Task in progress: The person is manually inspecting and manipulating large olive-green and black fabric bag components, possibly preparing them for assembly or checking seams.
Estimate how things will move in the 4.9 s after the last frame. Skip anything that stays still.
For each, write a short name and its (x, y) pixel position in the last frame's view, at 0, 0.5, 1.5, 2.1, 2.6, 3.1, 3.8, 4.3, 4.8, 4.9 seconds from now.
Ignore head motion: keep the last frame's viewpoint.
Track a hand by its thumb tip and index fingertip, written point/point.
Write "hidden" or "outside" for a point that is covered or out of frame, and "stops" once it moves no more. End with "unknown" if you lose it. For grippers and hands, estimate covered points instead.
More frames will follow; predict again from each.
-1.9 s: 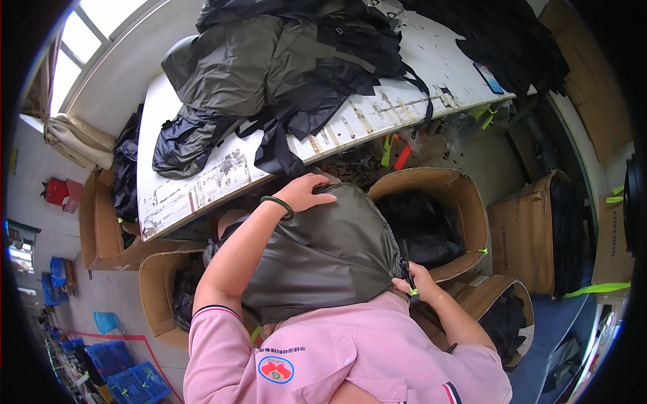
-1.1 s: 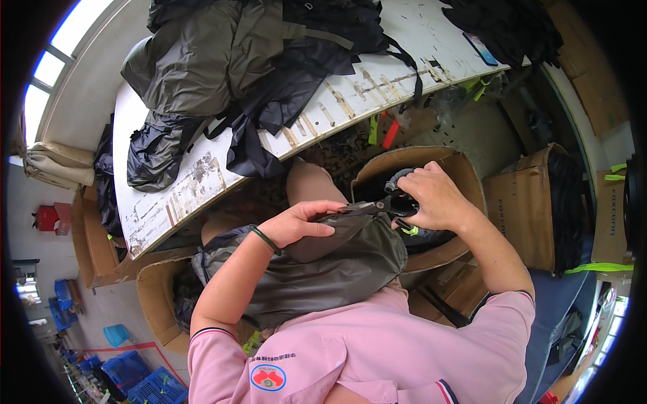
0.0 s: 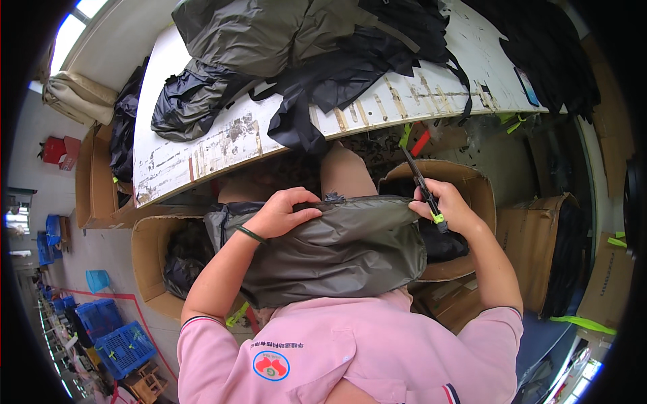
black-handled scissors: (423, 188) (391, 194) (379, 202) (369, 203) (369, 203) (401, 189) (336, 178) (255, 216) (247, 218) (249, 217)
olive-green fabric bag panel: (323, 250) (314, 255) (311, 255) (309, 257) (304, 259) (293, 251) (259, 264) (256, 276) stops
left hand: (320, 214)/(318, 206) (321, 224)/(326, 219) (321, 225)/(326, 219) (321, 225)/(326, 220) (320, 223)/(325, 216) (233, 216)/(225, 210) (220, 242)/(217, 229) (223, 242)/(224, 232) stops
right hand: (410, 209)/(421, 205) (410, 215)/(422, 186) (400, 221)/(410, 195) (390, 220)/(399, 194) (393, 212)/(400, 195) (409, 198)/(416, 186) (340, 207)/(353, 179) (273, 232)/(275, 202) (263, 234)/(261, 204) (265, 232)/(266, 205)

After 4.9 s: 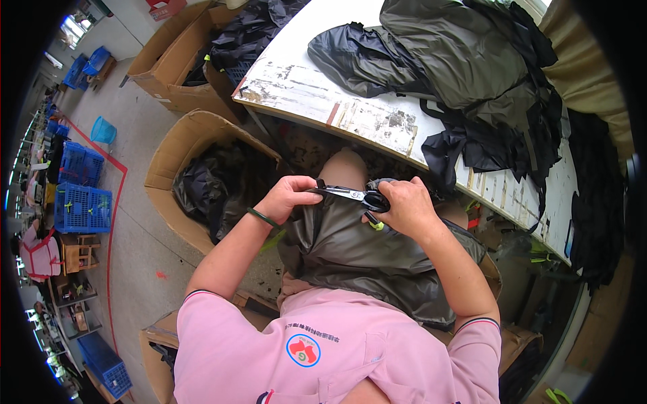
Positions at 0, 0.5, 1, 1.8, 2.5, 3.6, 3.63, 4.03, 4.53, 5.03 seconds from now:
black-handled scissors: (361, 196) (471, 147) (499, 109) (524, 308) (451, 225) (387, 208) (385, 207) (376, 205) stops
olive-green fabric bag panel: (372, 258) (300, 202) (216, 184) stops
olive-green fabric bag panel: (453, 56) (453, 56) (465, 53) (434, 236) (367, 246) (362, 256) stops
left hand: (319, 200)/(323, 192) (171, 174)/(174, 166) (240, 144)/(243, 140) (310, 174)/(312, 153) (334, 179)/(335, 165) (335, 211)/(334, 198) (335, 211)/(334, 197) (332, 211)/(332, 188) (332, 212)/(335, 187) (334, 215)/(339, 188)
right hand: (368, 219)/(384, 197) (455, 160)/(470, 158) (492, 105)/(501, 112) (501, 316)/(511, 313) (446, 239)/(455, 231) (393, 237)/(411, 213) (391, 236)/(408, 212) (384, 234)/(399, 210) stops

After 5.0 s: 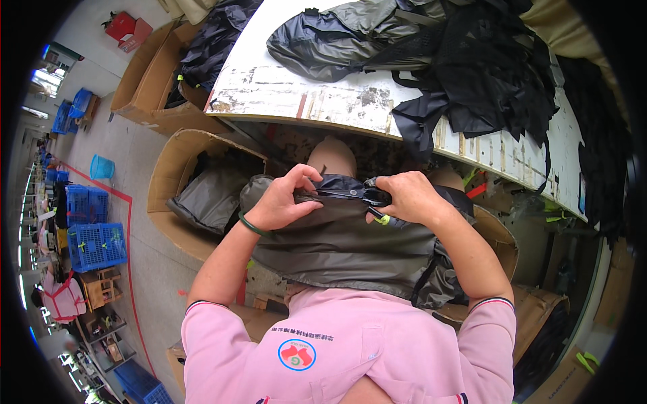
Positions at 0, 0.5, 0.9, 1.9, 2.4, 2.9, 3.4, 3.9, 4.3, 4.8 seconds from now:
black-handled scissors: (358, 193) (348, 197) (353, 195) (303, 172) (518, 240) (615, 284) (449, 294) (485, 276) (488, 258) (481, 256)
olive-green fabric bag panel: (351, 246) (350, 248) (347, 250) (339, 252) (380, 71) (407, 172) (394, 242) (416, 253) stops
left hand: (318, 208)/(318, 180) (319, 210)/(321, 179) (323, 212)/(323, 181) (298, 189)/(289, 170) (381, 234)/(377, 207) (85, 129)/(85, 105) (438, 205)/(443, 186) (450, 229)/(473, 231) (446, 236)/(471, 233) (443, 240)/(467, 238)
right hand: (370, 220)/(386, 196) (363, 224)/(375, 196) (363, 222)/(383, 204) (305, 209)/(319, 183) unknown

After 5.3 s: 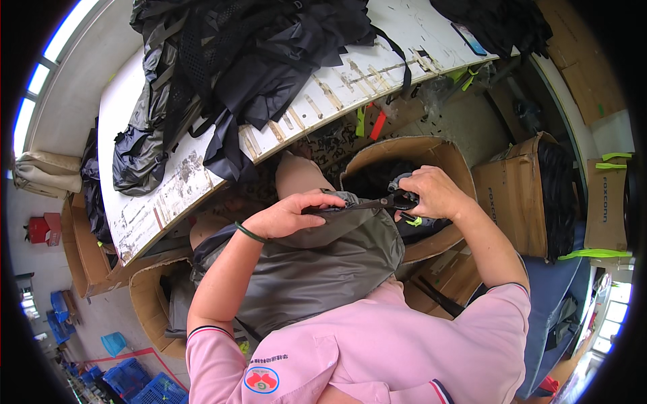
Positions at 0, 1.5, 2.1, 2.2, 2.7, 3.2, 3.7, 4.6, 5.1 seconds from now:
black-handled scissors: (387, 202) (375, 189) (360, 177) (355, 182) (319, 191) (313, 195) (311, 195) (334, 169) (228, 235)
olive-green fabric bag panel: (306, 265) (306, 265) (298, 263) (297, 264) (294, 269) (295, 269) (294, 268) (277, 264) (273, 277)
left hand: (322, 225)/(343, 206) (327, 221)/(345, 196) (286, 227)/(277, 218) (287, 228)/(279, 220) (288, 229)/(283, 226) (290, 228)/(285, 225) (290, 227)/(285, 224) (207, 265)/(201, 264) (207, 267)/(206, 261)
right hand: (400, 218)/(414, 196) (390, 206)/(401, 182) (366, 193)/(375, 179) (363, 193)/(373, 172) (341, 196)/(342, 171) (335, 202)/(334, 176) (332, 196)/(330, 175) (351, 176)/(352, 159) (247, 243)/(242, 219)

